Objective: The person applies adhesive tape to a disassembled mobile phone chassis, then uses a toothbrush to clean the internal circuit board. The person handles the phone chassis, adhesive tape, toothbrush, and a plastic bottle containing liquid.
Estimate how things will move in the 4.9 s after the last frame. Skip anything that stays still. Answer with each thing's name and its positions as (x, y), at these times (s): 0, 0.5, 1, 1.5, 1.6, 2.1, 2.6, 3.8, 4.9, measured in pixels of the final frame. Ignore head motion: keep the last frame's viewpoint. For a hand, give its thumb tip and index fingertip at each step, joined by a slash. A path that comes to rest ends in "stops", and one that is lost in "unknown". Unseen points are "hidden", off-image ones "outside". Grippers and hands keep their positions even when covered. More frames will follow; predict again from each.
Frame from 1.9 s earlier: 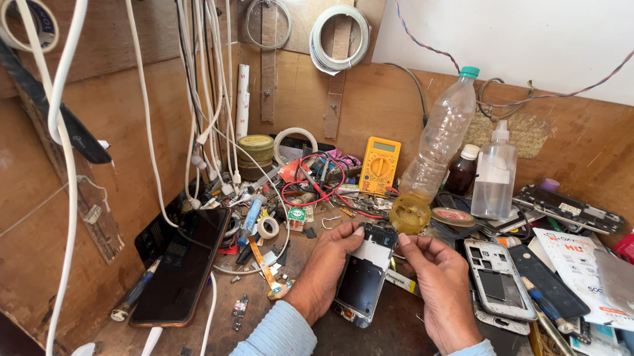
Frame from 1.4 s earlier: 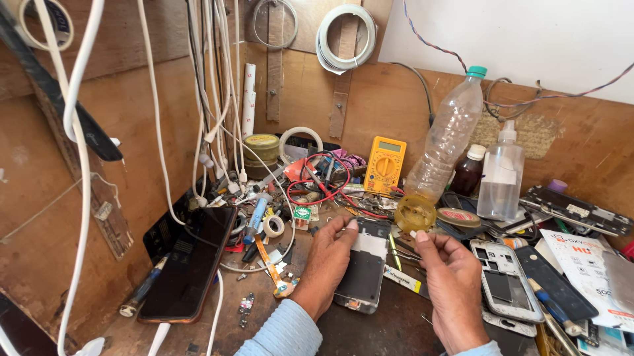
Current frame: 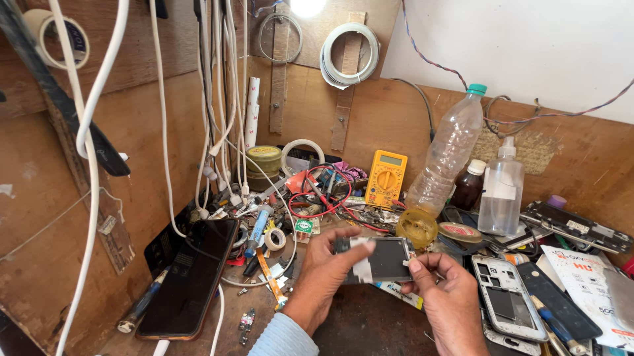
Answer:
disassembled phone chassis with blue circuit board: (374, 260) (371, 288) (369, 290) (373, 297) (373, 297) (373, 298) stops
left hand: (366, 246)/(360, 238) (371, 250)/(369, 267) (370, 260)/(366, 262) (376, 266)/(372, 267) (376, 267)/(371, 268) (376, 267)/(374, 266) (374, 268)/(371, 266) stops
right hand: (412, 263)/(410, 265) (402, 272)/(405, 273) (398, 271)/(401, 275) (392, 264)/(395, 265) (390, 264)/(396, 266) (392, 263)/(399, 263) (394, 263)/(400, 262) (389, 266)/(398, 264) (386, 260)/(392, 258)

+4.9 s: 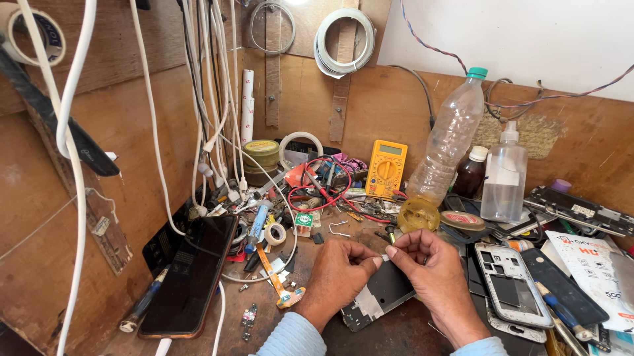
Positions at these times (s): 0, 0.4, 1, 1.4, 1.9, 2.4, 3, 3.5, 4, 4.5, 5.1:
left hand: (377, 262)/(375, 261) (375, 262)/(375, 261) (372, 240)/(379, 260) (340, 213)/(372, 241) (344, 215)/(373, 242) (374, 253)/(371, 270) (374, 250)/(370, 266) (378, 257)/(366, 266) (380, 253)/(371, 267) (379, 258)/(368, 265) (379, 256)/(366, 263)
right hand: (389, 251)/(394, 248) (385, 253)/(396, 239) (383, 255)/(395, 242) (377, 260)/(397, 238) (371, 263)/(396, 238) (400, 248)/(404, 240) (400, 246)/(404, 236) (393, 249)/(399, 236) (394, 248)/(400, 236) (396, 246)/(392, 250) (390, 247)/(392, 248)

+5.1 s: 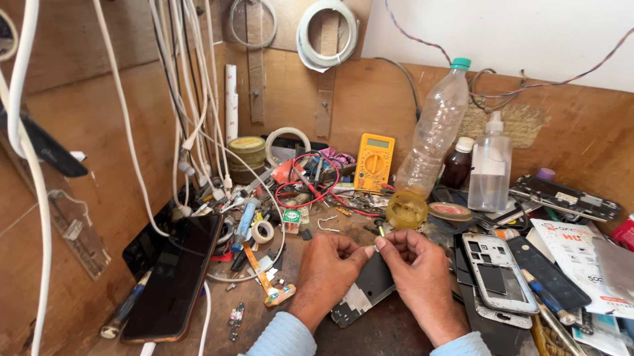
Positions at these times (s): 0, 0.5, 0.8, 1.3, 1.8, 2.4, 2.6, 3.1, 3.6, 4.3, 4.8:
disassembled phone chassis with blue circuit board: (368, 284) (362, 277) (360, 277) (358, 272) (357, 276) (355, 276) (357, 273) (359, 273) (355, 272) (359, 273) (360, 276)
left hand: (370, 250)/(357, 257) (362, 242)/(352, 253) (359, 241)/(350, 252) (363, 232)/(356, 241) (368, 233)/(356, 238) (358, 228)/(357, 240) (357, 226)/(357, 238) (357, 226)/(355, 237) (343, 213)/(358, 236) (356, 226)/(357, 235) (357, 227)/(357, 237)

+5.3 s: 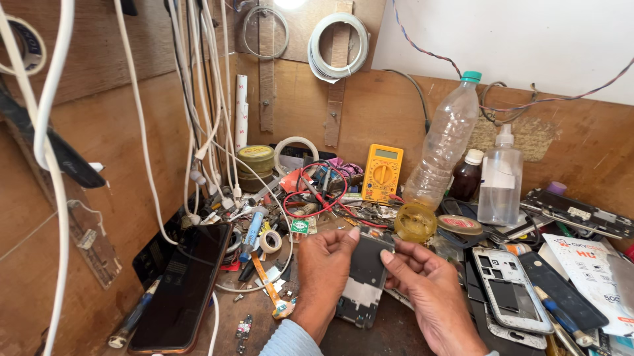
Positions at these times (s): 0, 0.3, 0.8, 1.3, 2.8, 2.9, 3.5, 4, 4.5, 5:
right hand: (391, 259)/(388, 250) (389, 260)/(384, 252) (394, 259)/(389, 251) (388, 258)/(386, 251) (375, 271)/(372, 241) (368, 274)/(367, 241) (372, 271)/(366, 246) (377, 269)/(370, 246) (386, 266)/(382, 244) (375, 269)/(372, 245)

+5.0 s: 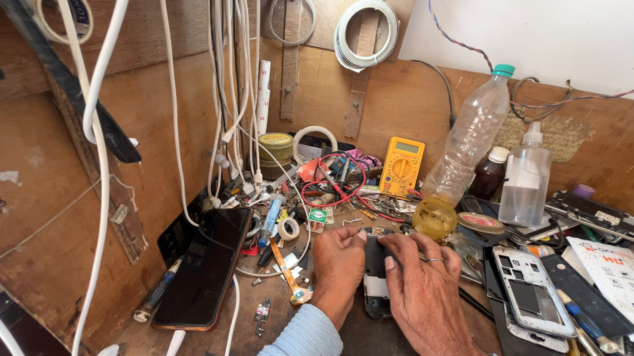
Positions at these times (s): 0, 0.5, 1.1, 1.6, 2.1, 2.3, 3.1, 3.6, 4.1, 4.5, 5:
disassembled phone chassis with blue circuit board: (377, 273) (372, 275) (370, 269) (370, 270) (367, 270) (368, 270) (374, 258) (385, 252) (384, 248) (382, 242) (393, 239)
left hand: (365, 233)/(369, 232) (365, 234)/(370, 232) (351, 222)/(364, 240) (351, 221)/(364, 240) (351, 224)/(364, 241) (354, 223)/(364, 237) (350, 224)/(352, 218) (366, 225)/(361, 220) (380, 250)/(379, 247) (377, 243)/(376, 238) (347, 212)/(393, 255)
right hand: (389, 264)/(387, 239) (379, 267)/(376, 237) (376, 262)/(378, 235) (376, 265)/(381, 236) (368, 269)/(372, 233) (373, 266)/(375, 237) (404, 247)/(408, 247) (409, 253)/(406, 258) (409, 253)/(405, 260) (402, 252)/(400, 255) (432, 248)/(437, 239)

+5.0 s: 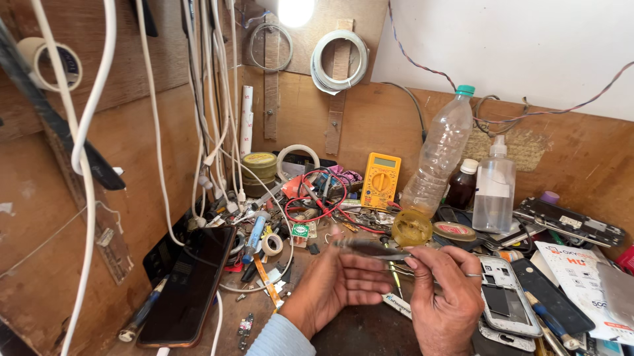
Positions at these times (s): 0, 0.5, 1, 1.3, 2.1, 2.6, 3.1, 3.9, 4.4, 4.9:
disassembled phone chassis with blue circuit board: (374, 249) (385, 263) (374, 256) (372, 255) (371, 260) (368, 257) (349, 247) (341, 241) (336, 243) (335, 247)
left hand: (331, 225)/(377, 265) (364, 248)/(376, 247) (354, 245)/(363, 245) (351, 245)/(359, 242) (351, 247)/(359, 249) (347, 243)/(357, 247) (334, 238)/(333, 228) (319, 222)/(356, 221) (317, 227)/(347, 225) (316, 226)/(350, 229)
right hand: (412, 256)/(416, 247) (418, 254)/(427, 229) (394, 263)/(400, 262) (394, 262)/(399, 262) (394, 263)/(398, 264) (397, 256)/(403, 261) (459, 254)/(455, 257) (538, 333)/(553, 343) (544, 352)/(565, 347) (446, 269)/(451, 270)

